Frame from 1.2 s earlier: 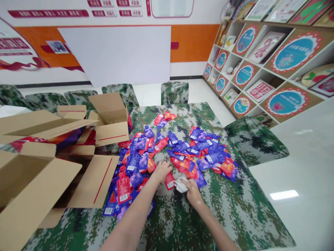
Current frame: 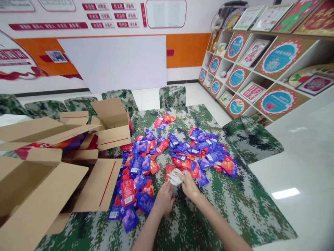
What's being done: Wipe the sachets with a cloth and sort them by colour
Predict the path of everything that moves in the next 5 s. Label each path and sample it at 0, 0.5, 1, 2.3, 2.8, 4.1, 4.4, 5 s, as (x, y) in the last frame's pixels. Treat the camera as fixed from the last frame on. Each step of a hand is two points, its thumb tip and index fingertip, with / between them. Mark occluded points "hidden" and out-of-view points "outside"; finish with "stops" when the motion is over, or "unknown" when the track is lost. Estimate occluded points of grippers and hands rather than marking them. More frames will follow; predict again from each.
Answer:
white cloth: (176, 177) (167, 179) (164, 169) (181, 189) (181, 191) (192, 188) (194, 187) (190, 189)
red sachet: (170, 172) (168, 170) (168, 179) (169, 174) (168, 176) (204, 143) stops
left hand: (173, 200)/(175, 183) (176, 201)/(174, 185) (175, 202)/(174, 184) (170, 183)/(166, 175) (170, 180)/(166, 174) (200, 142)/(203, 141) (187, 151)/(189, 147) (180, 158)/(184, 159)
right hand: (183, 181)/(176, 174) (168, 178)/(164, 176) (166, 171)/(163, 168) (187, 190)/(180, 182) (188, 191)/(181, 185) unknown

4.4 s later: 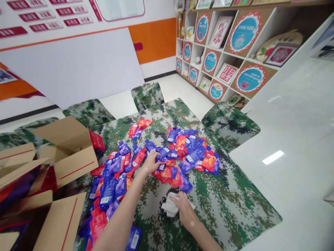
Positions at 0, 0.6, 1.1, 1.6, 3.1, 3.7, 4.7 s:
white cloth: (171, 204) (168, 207) (165, 195) (141, 205) (140, 199) (149, 190) (164, 193)
red sachet: hidden hidden (146, 192) (146, 190) (142, 205) (146, 197) (146, 197)
left hand: (160, 162)/(162, 155) (154, 172)/(158, 172) (143, 193)/(144, 195) (146, 222)/(148, 205) (153, 230)/(150, 208) (150, 223)/(149, 206) (145, 204)/(144, 193)
right hand: (178, 204)/(169, 197) (175, 204)/(168, 198) (171, 196)/(164, 189) (147, 205)/(140, 198) (144, 199)/(139, 193) (157, 193)/(148, 183) (170, 201)/(164, 187)

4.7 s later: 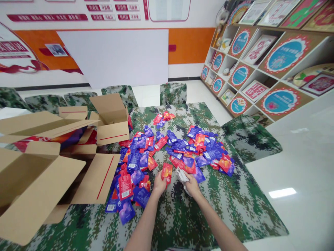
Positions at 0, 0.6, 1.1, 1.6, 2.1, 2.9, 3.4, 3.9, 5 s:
white cloth: (182, 176) (163, 178) (161, 174) (161, 174) (161, 173) (175, 178) (179, 180) (179, 178) (179, 177)
red sachet: (166, 174) (168, 169) (166, 167) (166, 169) (165, 168) (167, 173) (168, 174) (150, 145) (152, 141)
left hand: (165, 179)/(165, 170) (171, 198)/(171, 184) (171, 197)/(170, 182) (171, 198)/(170, 183) (171, 198)/(170, 183) (167, 189)/(167, 177) (168, 180)/(164, 175) (151, 149)/(148, 148) (162, 149)/(163, 142)
right hand: (187, 183)/(182, 171) (168, 179)/(163, 171) (164, 174)/(161, 170) unknown

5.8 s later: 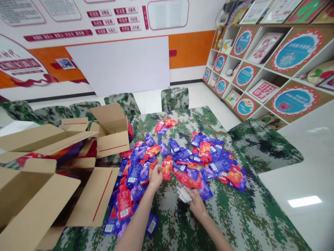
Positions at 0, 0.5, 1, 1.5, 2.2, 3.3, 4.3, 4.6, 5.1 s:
white cloth: (184, 195) (182, 190) (162, 202) (164, 182) (161, 200) (183, 194) (184, 193) (184, 192) (161, 198)
red sachet: (167, 168) (169, 191) (168, 185) (166, 194) (168, 183) (169, 188) (168, 185) (168, 185) (167, 182)
left hand: (163, 171)/(164, 169) (163, 207)/(168, 193) (173, 225)/(175, 208) (174, 225)/(172, 202) (174, 225)/(173, 206) (169, 190)/(164, 177) (162, 199)/(169, 200) (162, 206)/(169, 196) (173, 226)/(171, 203)
right hand: (193, 201)/(185, 189) (188, 196)/(180, 183) (165, 203)/(161, 195) (168, 181)/(165, 176) (163, 200)/(160, 196) (190, 200)/(182, 188) (191, 201)/(183, 188) (190, 199)/(181, 186) (166, 197)/(160, 189)

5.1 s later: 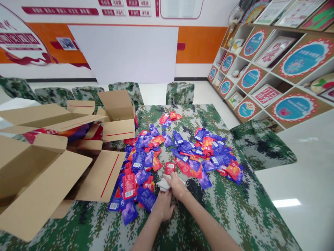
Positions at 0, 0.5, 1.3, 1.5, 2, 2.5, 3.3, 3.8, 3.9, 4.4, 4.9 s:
white cloth: (165, 183) (165, 164) (166, 164) (166, 163) (182, 182) (181, 180) (181, 180) (181, 179) (182, 179) (182, 179) (187, 180)
red sachet: (170, 169) (169, 176) (169, 176) (169, 175) (171, 171) (172, 169) (152, 140) stops
purple sachet: (168, 140) (168, 140) (168, 140) (168, 140) (168, 140) (168, 140) (168, 140) (168, 140) (168, 140) (168, 137) (174, 154)
left hand: (175, 206)/(174, 187) (175, 206)/(173, 184) (175, 206)/(172, 184) (173, 205)/(173, 184) (171, 181)/(167, 166) (174, 178)/(166, 162) (153, 143)/(151, 137) (149, 143)/(151, 139) (149, 143)/(151, 138) (171, 149)/(170, 141) (175, 172)/(178, 160)
right hand: (169, 181)/(164, 174) (172, 163)/(167, 158) (170, 164)/(166, 160) (173, 165)/(168, 159) (188, 186)/(181, 176) (188, 184)/(181, 175) (189, 185)/(182, 175) (189, 185)/(182, 173) (189, 185)/(182, 173) (190, 186)/(183, 173) (193, 186)/(185, 174)

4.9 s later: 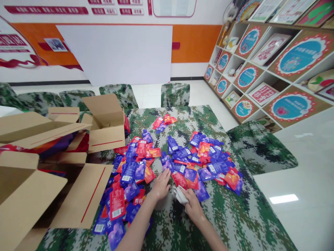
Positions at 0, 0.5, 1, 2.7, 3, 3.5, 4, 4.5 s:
white cloth: (181, 195) (186, 203) (187, 158) (177, 156) (180, 157) (177, 207) (177, 192) (179, 186)
purple sachet: (167, 165) (173, 181) (170, 182) (170, 182) (170, 182) (165, 194) (166, 201) (181, 216)
bunch of red and purple sachets: (163, 123) (163, 123) (163, 123) (176, 149) (173, 159) stops
left hand: (169, 186)/(171, 171) (170, 190)/(175, 184) (169, 148)/(169, 138) (176, 166)/(175, 153) (171, 172)/(169, 158) (167, 200)/(162, 181) (167, 203)/(162, 184) (168, 225)/(179, 208)
right hand: (188, 202)/(180, 188) (195, 210)/(186, 196) (191, 162)/(188, 154) (181, 157)/(176, 154) (184, 159)/(179, 154) (182, 213)/(175, 204) (183, 200)/(175, 189) (186, 191)/(179, 183)

